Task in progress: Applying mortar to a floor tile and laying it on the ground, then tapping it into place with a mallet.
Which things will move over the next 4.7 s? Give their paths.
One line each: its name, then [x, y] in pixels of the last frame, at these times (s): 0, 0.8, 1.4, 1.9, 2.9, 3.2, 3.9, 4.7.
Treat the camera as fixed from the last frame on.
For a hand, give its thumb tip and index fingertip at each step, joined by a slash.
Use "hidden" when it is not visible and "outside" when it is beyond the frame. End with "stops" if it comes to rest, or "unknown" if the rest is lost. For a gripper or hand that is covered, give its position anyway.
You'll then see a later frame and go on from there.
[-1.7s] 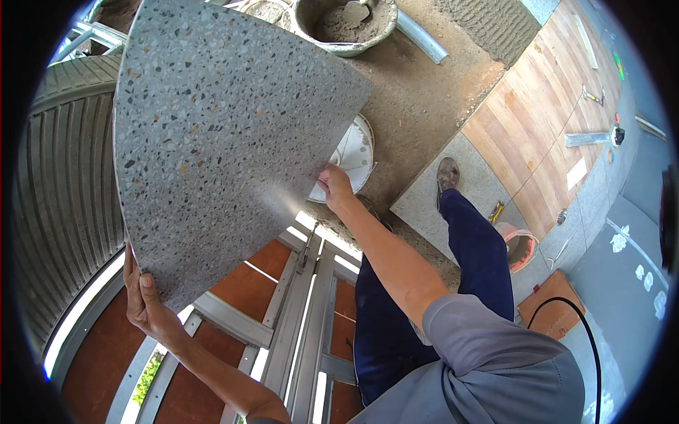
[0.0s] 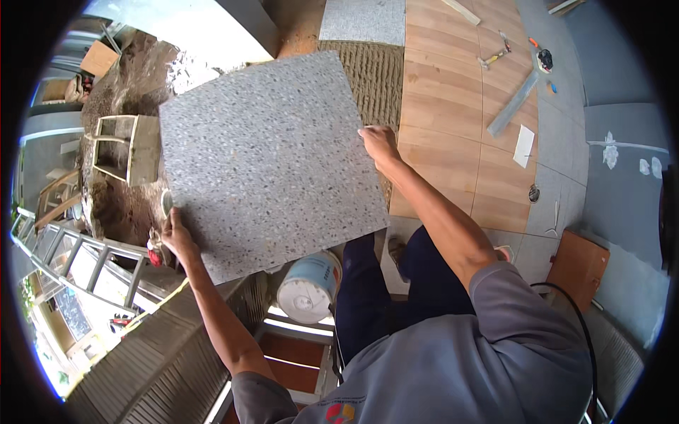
grey speckled terrazzo tile: [271, 164] [347, 79] [358, 80] [357, 80] [354, 85] [356, 85] [358, 81] [361, 79]
left hand: [174, 207]/[180, 211] [285, 63]/[283, 72] [313, 72]/[311, 80] [315, 74]/[315, 82] [311, 77]/[310, 83] [312, 79]/[311, 85] [317, 76]/[315, 79] [320, 72]/[317, 73]
right hand: [359, 131]/[367, 142] [410, 70]/[411, 76] [403, 75]/[401, 79] stops

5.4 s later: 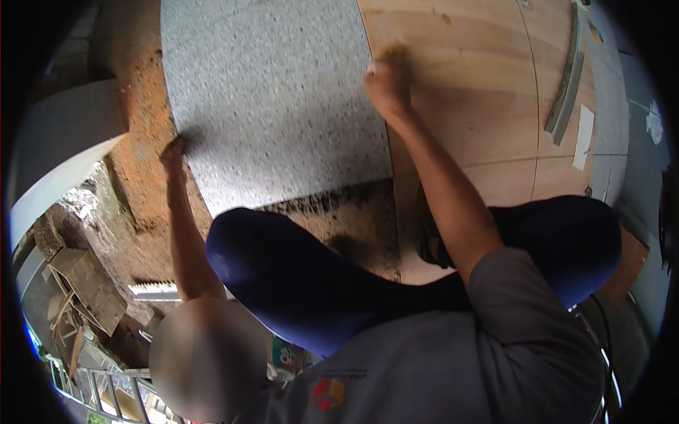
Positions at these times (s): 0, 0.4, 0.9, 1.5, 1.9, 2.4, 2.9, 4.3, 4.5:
grey speckled terrazzo tile: [278, 101] [277, 105] [279, 98] [276, 86] [266, 90] [282, 94] stops
left hand: [179, 141]/[177, 135] [191, 162]/[190, 163] [200, 169]/[194, 168] [194, 166]/[189, 162] [181, 155]/[177, 152] [171, 73]/[156, 73] [178, 44]/[160, 42] [199, 118]/[179, 118] [205, 112]/[180, 111]
right hand: [367, 71]/[369, 75] [379, 108]/[379, 101] [394, 146]/[397, 136] [378, 125]/[383, 123] [332, 32]/[338, 16] [341, 39]/[347, 15] [345, 35]/[352, 15] [384, 132]/[375, 92] [389, 131]/[381, 90]

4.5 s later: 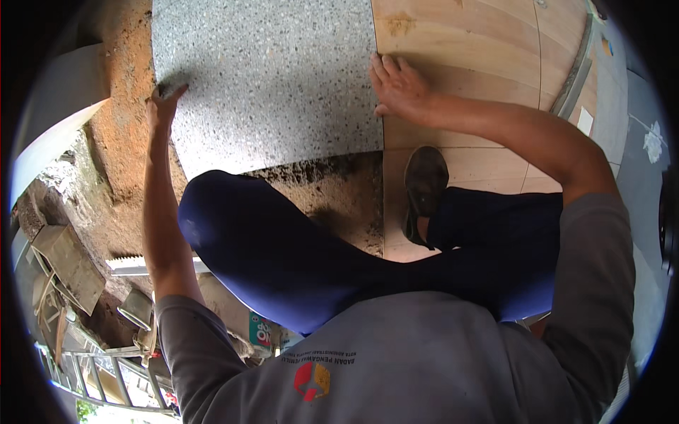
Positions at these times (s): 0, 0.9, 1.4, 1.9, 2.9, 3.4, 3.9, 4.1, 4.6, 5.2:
yellow-handled mallet: outside outside outside outside hidden [60, 99] [59, 105] [60, 108] [59, 89] [61, 96]
left hand: [186, 85]/[160, 85] [184, 85]/[153, 76] [253, 90]/[228, 41] unknown
right hand: [381, 111]/[376, 67] [398, 99]/[402, 69] outside outside unknown

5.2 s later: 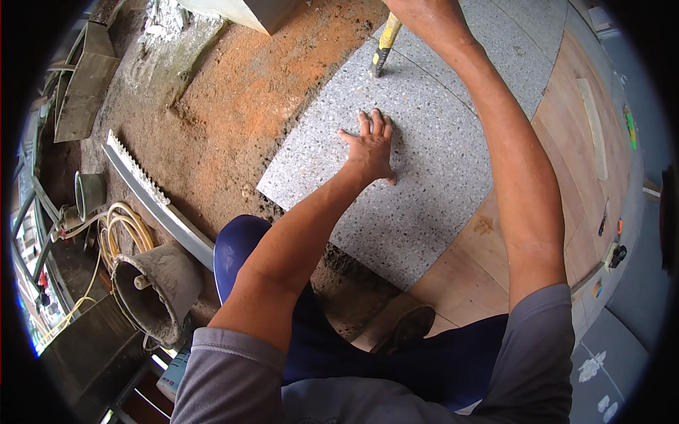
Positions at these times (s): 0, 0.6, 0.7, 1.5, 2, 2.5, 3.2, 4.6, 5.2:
yellow-handled mallet: [390, 31] [390, 35] [396, 25] [380, 21] [376, 24] [374, 24] [380, 19] [460, 67] [449, 76]
left hand: [390, 181]/[386, 115] [383, 164]/[369, 99] unknown
right hand: outside outside outside outside outside outside outside [470, 20]/[463, 3] [458, 31]/[458, 1]

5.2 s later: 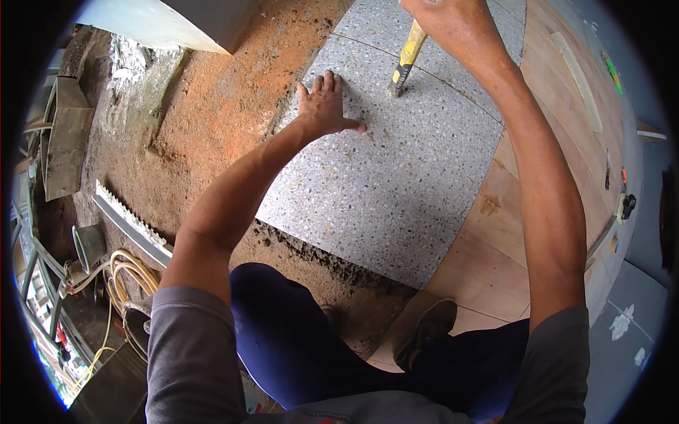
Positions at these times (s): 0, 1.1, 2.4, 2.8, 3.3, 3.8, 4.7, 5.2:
yellow-handled mallet: [413, 45] [325, 1] [440, 61] [499, 91] [528, 103] [586, 240] [578, 247] [566, 259]
left hand: [364, 130]/[335, 76] [358, 123]/[328, 65] [428, 193]/[420, 130] unknown
right hand: outside outside outside [521, 44]/[514, 7] [547, 66]/[538, 28] [612, 224]/[619, 200] [598, 235]/[608, 213] [593, 253]/[605, 224]

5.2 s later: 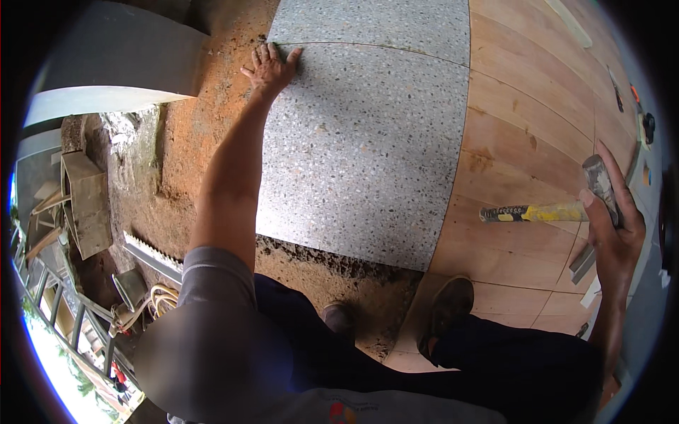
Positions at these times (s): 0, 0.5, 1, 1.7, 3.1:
yellow-handled mallet: [552, 212] [378, 129] [223, 113] [212, 88] [199, 73]
left hand: [300, 49]/[266, 40] [313, 172]/[277, 118] [308, 193]/[278, 134] unknown
right hand: [592, 195]/[599, 147] [406, 58]/outside [199, 87]/[195, 51] [184, 56]/[181, 29] [166, 44]/[161, 28]

